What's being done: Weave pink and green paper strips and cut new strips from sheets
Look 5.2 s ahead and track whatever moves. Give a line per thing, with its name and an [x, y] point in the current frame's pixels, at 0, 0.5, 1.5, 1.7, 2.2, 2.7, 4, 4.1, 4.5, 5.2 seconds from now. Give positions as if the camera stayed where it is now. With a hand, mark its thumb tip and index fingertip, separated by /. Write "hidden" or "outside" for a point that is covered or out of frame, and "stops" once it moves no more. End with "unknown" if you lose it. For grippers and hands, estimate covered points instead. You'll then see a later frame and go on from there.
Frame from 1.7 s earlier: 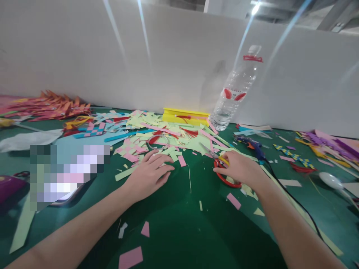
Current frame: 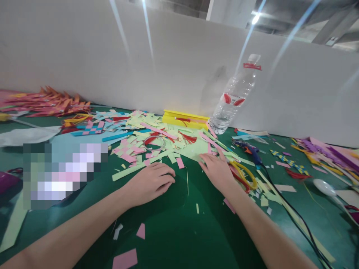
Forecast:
light green paper sheet: [191, 148] [191, 148] [187, 149] [187, 148] [186, 140] [179, 123] [193, 126] [190, 132] [182, 161] [180, 172]
left hand: [171, 181]/[174, 184] [169, 178]/[174, 179] [170, 181]/[174, 181] [170, 182]/[173, 183] [170, 183]/[174, 184] [170, 183]/[175, 184] [161, 160]/[146, 128] [161, 161]/[149, 131] [158, 164]/[162, 164] [159, 152]/[160, 154]
right hand: [201, 161]/[198, 157] [196, 164]/[198, 159] [198, 160]/[195, 158] [199, 158]/[195, 158] [196, 136]/[198, 139] [203, 110]/[205, 114] [222, 102]/[216, 98] [222, 105]/[216, 103] [215, 131]/[216, 118] [172, 197]/[166, 172]

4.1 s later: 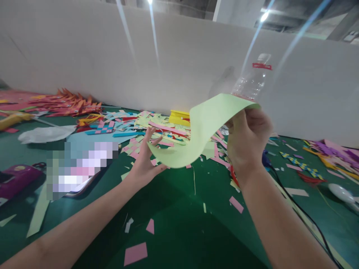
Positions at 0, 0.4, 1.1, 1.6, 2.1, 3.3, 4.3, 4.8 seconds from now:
light green paper sheet: [199, 132] [191, 160] [188, 171] [186, 176] [183, 167] [186, 148] [185, 148] [183, 145]
left hand: [170, 160]/[159, 130] [167, 162]/[170, 163] [167, 151]/[168, 153] [176, 166]/[174, 171] [175, 166]/[179, 159] [172, 159]/[173, 160] [173, 162]/[174, 159] [171, 160]/[171, 162]
right hand: [233, 105]/[226, 104] [225, 130]/[227, 118] [181, 194]/[175, 170] [179, 207]/[167, 183] [198, 177]/[204, 153] [197, 162]/[196, 154] stops

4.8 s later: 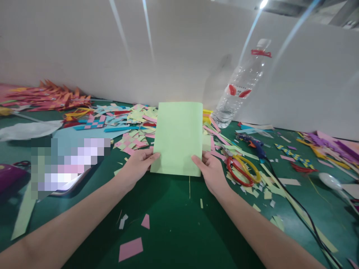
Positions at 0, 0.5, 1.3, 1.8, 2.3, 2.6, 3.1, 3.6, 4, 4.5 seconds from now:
light green paper sheet: [178, 139] [177, 134] [178, 134] [172, 132] [171, 129] [157, 122] [172, 125] [176, 134] [176, 132] [182, 142]
left hand: [166, 155]/[165, 157] [159, 152]/[153, 162] [163, 152]/[161, 159] [160, 149]/[151, 159] [161, 148]/[152, 158] [149, 141]/[142, 149] [157, 148]/[149, 158] [163, 150]/[159, 159] [163, 151]/[161, 159] [166, 152]/[164, 160]
right hand: [192, 155]/[190, 150] [198, 152]/[196, 157] [200, 150]/[196, 154] [189, 157]/[189, 160] [197, 151]/[196, 163] [205, 146]/[201, 152] [198, 151]/[196, 160] [196, 151]/[195, 161] [197, 151]/[196, 161] [201, 150]/[196, 155]

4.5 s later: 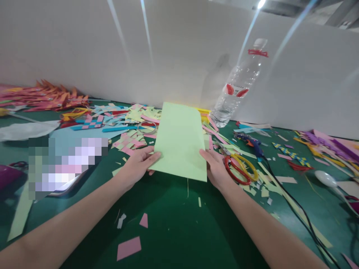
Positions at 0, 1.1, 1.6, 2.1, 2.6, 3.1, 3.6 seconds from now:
light green paper sheet: [180, 141] [184, 144] [191, 140] [191, 141] [190, 143] [184, 144] [182, 144]
left hand: [164, 152]/[162, 159] [155, 143]/[157, 151] [173, 172]/[174, 170] [173, 174]/[169, 178] [174, 175]/[171, 178] [172, 171]/[168, 174] [169, 171]/[168, 171]
right hand: [198, 149]/[193, 154] [197, 151]/[199, 160] [182, 165]/[188, 173] unknown

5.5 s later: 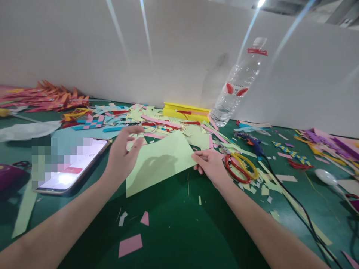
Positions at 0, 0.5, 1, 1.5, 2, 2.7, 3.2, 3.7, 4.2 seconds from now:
light green paper sheet: [160, 161] [155, 163] [153, 162] [151, 164] [152, 165] [151, 163] [151, 164] [152, 166] [153, 167]
red and yellow scissors: [232, 161] [232, 161] [233, 160] [233, 160] [224, 155] [226, 172] [223, 178] [215, 180] [211, 182]
left hand: [140, 136]/[143, 130] [172, 172]/[177, 165] [173, 176]/[182, 169] [172, 176]/[180, 172] [174, 177]/[182, 164] [170, 171]/[173, 158] [173, 177]/[177, 160] [171, 174]/[182, 167] [171, 172]/[182, 167]
right hand: [190, 155]/[189, 156] [204, 159]/[202, 161] [233, 161]/[240, 165] [234, 159]/[240, 161] [221, 165]/[225, 152] [224, 182]/[218, 163] [226, 187]/[216, 170] [219, 189]/[208, 170] [215, 192]/[205, 173]

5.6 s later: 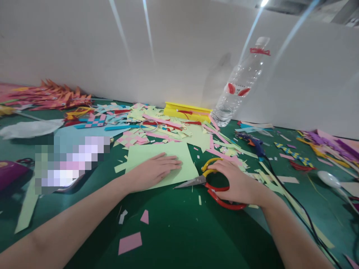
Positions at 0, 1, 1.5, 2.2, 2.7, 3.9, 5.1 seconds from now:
light green paper sheet: [162, 164] [162, 166] [163, 166] [163, 166] [162, 166] [169, 164] [171, 163]

